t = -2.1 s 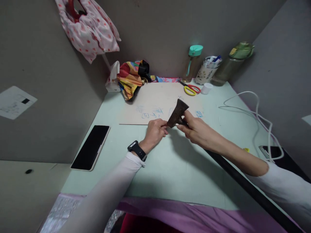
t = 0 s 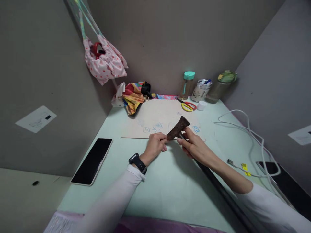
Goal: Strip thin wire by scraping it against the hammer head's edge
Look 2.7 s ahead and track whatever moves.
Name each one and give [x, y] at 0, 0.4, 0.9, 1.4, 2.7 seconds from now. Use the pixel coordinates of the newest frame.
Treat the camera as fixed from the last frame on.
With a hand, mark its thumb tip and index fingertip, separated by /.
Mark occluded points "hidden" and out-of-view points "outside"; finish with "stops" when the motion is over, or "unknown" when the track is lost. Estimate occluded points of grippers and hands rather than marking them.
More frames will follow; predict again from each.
hammer with black handle: [202, 167] [202, 165] [203, 166] [205, 163] [192, 139]
right hand: [176, 137]/[179, 135] [176, 136]/[178, 133] [176, 138]/[178, 135] [178, 135]/[179, 131] [173, 114]/[171, 114]

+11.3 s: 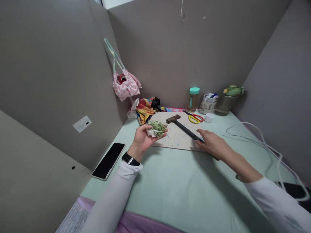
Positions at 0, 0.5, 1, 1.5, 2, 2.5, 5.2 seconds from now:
hammer with black handle: [189, 132] [186, 124] [184, 122] stops
tangled bundle of green and white wire: [157, 129] [157, 131] [159, 128] [168, 132] [175, 129] [176, 133] [207, 126]
small white wrapper: [151, 133] [151, 133] [154, 132] [157, 133] [160, 128] [144, 125] hidden
left hand: [153, 128]/[161, 123] [153, 127]/[158, 124] [155, 128]/[158, 123] [160, 129]/[160, 127] [162, 130]/[161, 126] [144, 124]/[146, 123] unknown
right hand: [196, 141]/[196, 135] [199, 131]/[198, 129] [177, 130]/[175, 128] [175, 129]/[175, 129] [181, 126]/[181, 126] [185, 124]/[184, 125] [208, 113]/[208, 114]

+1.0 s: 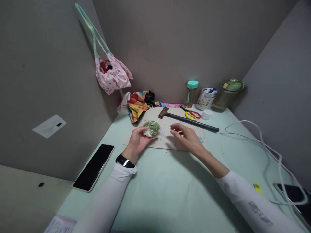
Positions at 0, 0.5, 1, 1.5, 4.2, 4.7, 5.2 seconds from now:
tangled bundle of green and white wire: [153, 128] [163, 133] [171, 129] [171, 132] [210, 127] [196, 138] [182, 152]
small white wrapper: [147, 132] [151, 135] [154, 128] [135, 125] hidden hidden hidden
left hand: [148, 128]/[152, 122] [154, 129]/[154, 127] [157, 131]/[155, 125] [135, 124]/[138, 122] unknown
right hand: [173, 130]/[170, 127] [171, 129]/[171, 129] [178, 126]/[178, 125] [182, 122]/[181, 123] [213, 113]/[211, 113] [194, 125]/[192, 123] [174, 138]/[172, 137]

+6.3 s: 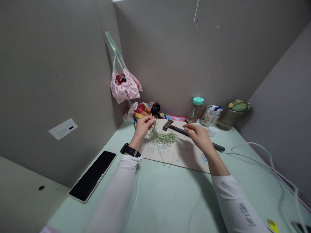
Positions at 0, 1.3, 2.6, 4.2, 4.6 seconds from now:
tangled bundle of green and white wire: [162, 137] [164, 139] [153, 138] [155, 145] [155, 139]
thin wire strand: hidden [186, 120] hidden [186, 123] [197, 119]
left hand: [156, 120]/[154, 122] [161, 130]/[164, 131] [156, 124]/[157, 126] [160, 136]/[159, 133] [151, 122]/[151, 124]
right hand: [184, 129]/[181, 128] [197, 112]/[200, 109] unknown

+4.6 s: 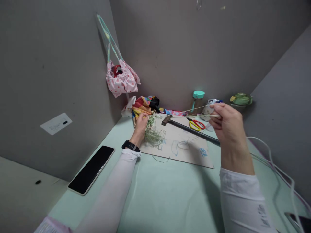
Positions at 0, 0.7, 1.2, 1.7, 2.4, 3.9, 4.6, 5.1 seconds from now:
tangled bundle of green and white wire: [154, 133] [148, 134] [144, 140] stops
thin wire strand: [197, 112] [190, 126] [183, 139] [170, 187] [174, 202] [177, 186] stops
left hand: [150, 116]/[149, 118] [146, 120]/[147, 116] [167, 122]/[170, 123] [170, 187]/[171, 178] [172, 197]/[172, 197] [184, 179]/[178, 184] [180, 178]/[178, 184] [177, 175]/[179, 184]

